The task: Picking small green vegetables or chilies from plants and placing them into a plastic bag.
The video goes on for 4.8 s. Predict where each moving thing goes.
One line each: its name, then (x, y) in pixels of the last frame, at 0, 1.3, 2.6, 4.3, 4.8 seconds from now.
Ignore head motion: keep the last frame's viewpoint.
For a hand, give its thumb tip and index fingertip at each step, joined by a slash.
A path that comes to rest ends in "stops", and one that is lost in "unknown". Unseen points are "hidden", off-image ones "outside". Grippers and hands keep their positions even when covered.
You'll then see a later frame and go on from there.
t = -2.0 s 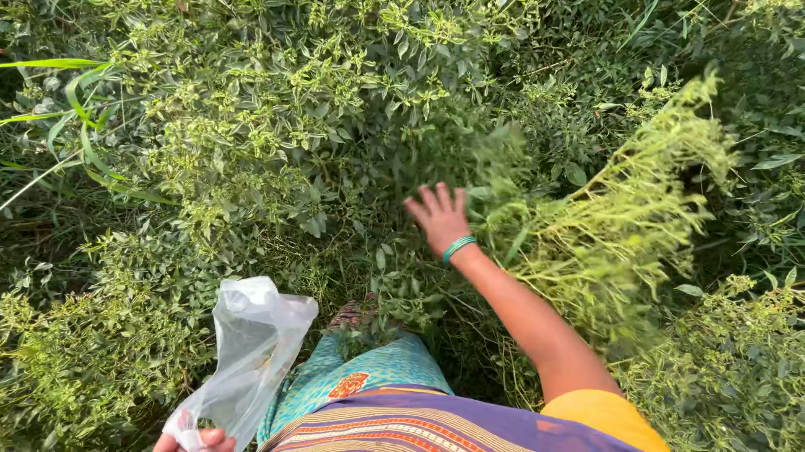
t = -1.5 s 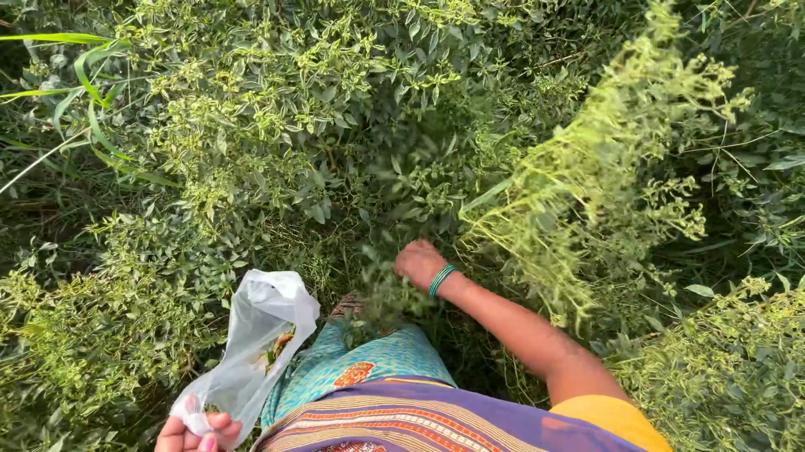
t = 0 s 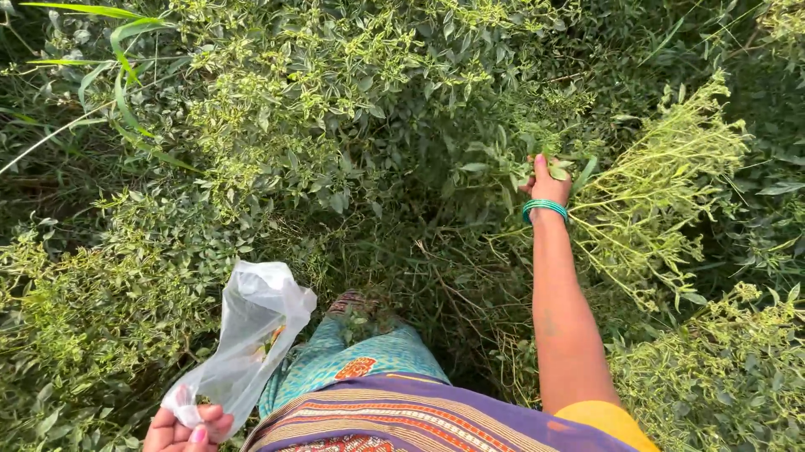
clear plastic bag with chilies: (252, 345) (222, 357) (210, 341) hidden hidden
bushy yellow-green chili branch: (289, 94) (289, 94) (554, 269) (557, 249) (517, 228)
left hand: (200, 425)/(184, 395) (185, 451)/(160, 417) (160, 425)/(150, 389) unknown
right hand: (538, 156)/(537, 156) (321, 110)/(316, 62) (499, 297)/(485, 288) (500, 295)/(499, 281) (490, 293)/(493, 280)

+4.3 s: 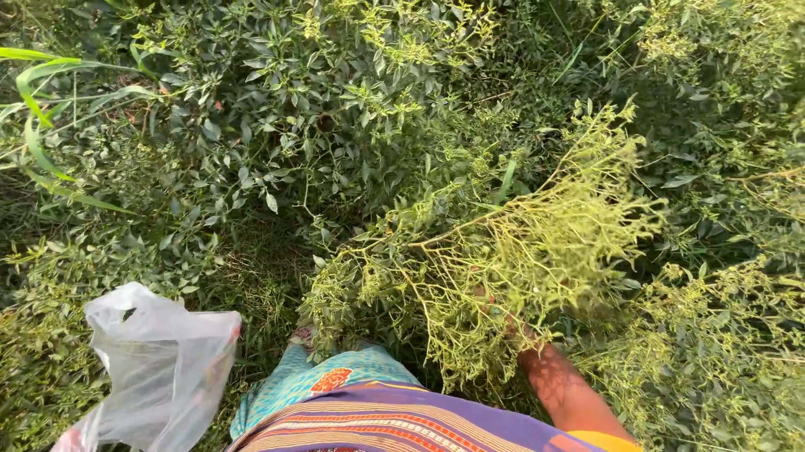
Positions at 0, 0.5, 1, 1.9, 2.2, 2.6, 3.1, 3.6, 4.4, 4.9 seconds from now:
clear plastic bag with chilies: hidden hidden (177, 346) (251, 319) (266, 330) (280, 330) (255, 329) (180, 354) (79, 433) (70, 434)
bushy yellow-green chili branch: (509, 251) (472, 236) (420, 203) (394, 203) (352, 197) (387, 198) (488, 218) (530, 238) (518, 222) (511, 212)
right hand: (463, 301)/(460, 287) (454, 300)/(455, 288) (444, 298)/(425, 285) (415, 330)/(412, 311) (382, 355)/(387, 317) (221, 308)/(199, 278) (418, 247)/(418, 210) (493, 259)/(493, 231) (483, 243)/(486, 215) (475, 234)/(477, 207)

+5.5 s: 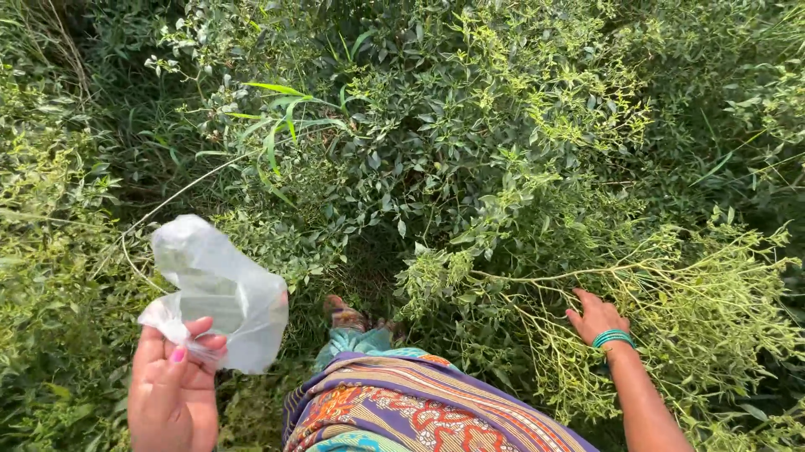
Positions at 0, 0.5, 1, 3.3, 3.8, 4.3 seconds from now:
clear plastic bag with chilies: (220, 295) (177, 217) (94, 168) hidden (82, 147) (90, 153)
bushy yellow-green chili branch: (623, 301) (611, 293) (605, 300) (549, 180) stops
left hand: (174, 349)/(168, 304) (99, 232)/(93, 196) (31, 190)/(0, 165) unknown
right hand: (569, 312)/(578, 287) (566, 303)/(579, 283) (566, 301)/(582, 283) (525, 100)/(533, 109) unknown

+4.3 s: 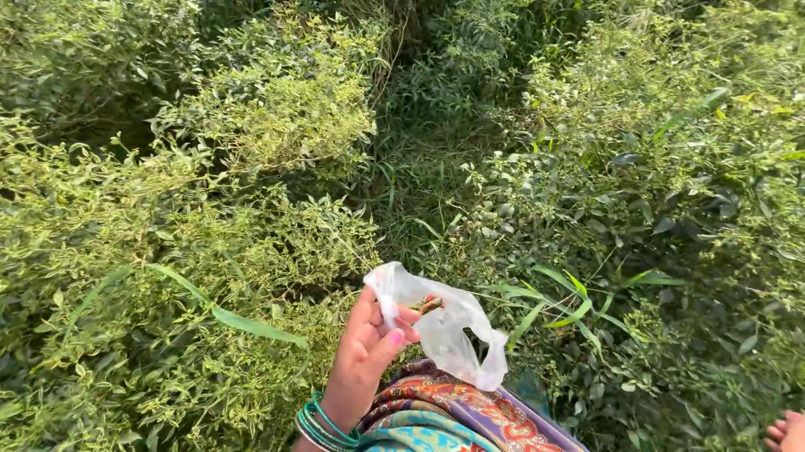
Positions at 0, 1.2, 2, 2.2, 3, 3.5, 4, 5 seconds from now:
clear plastic bag with chilies: (443, 324) (385, 326) (341, 311) (346, 308) (347, 318) (350, 317) (353, 311) (352, 310)
long-bladed grass stalk: (566, 305) (566, 305) (566, 305) (566, 305) (662, 251) (675, 264) (613, 277) (563, 281)
left hand: (399, 331)/(386, 281) (330, 346)/(327, 299) (275, 336)/(271, 289) (286, 335)/(280, 288) (285, 343)/(273, 299) (293, 344)/(278, 299) (294, 340)/(277, 297) (295, 335)/(282, 294)
right hand: (791, 401)/(783, 399) (595, 366)/(594, 360) (550, 366)/(556, 347) (493, 382)/(493, 334) (648, 275)/(658, 275) (657, 288)/(667, 291) (615, 312)/(626, 314) (603, 378)/(619, 370)

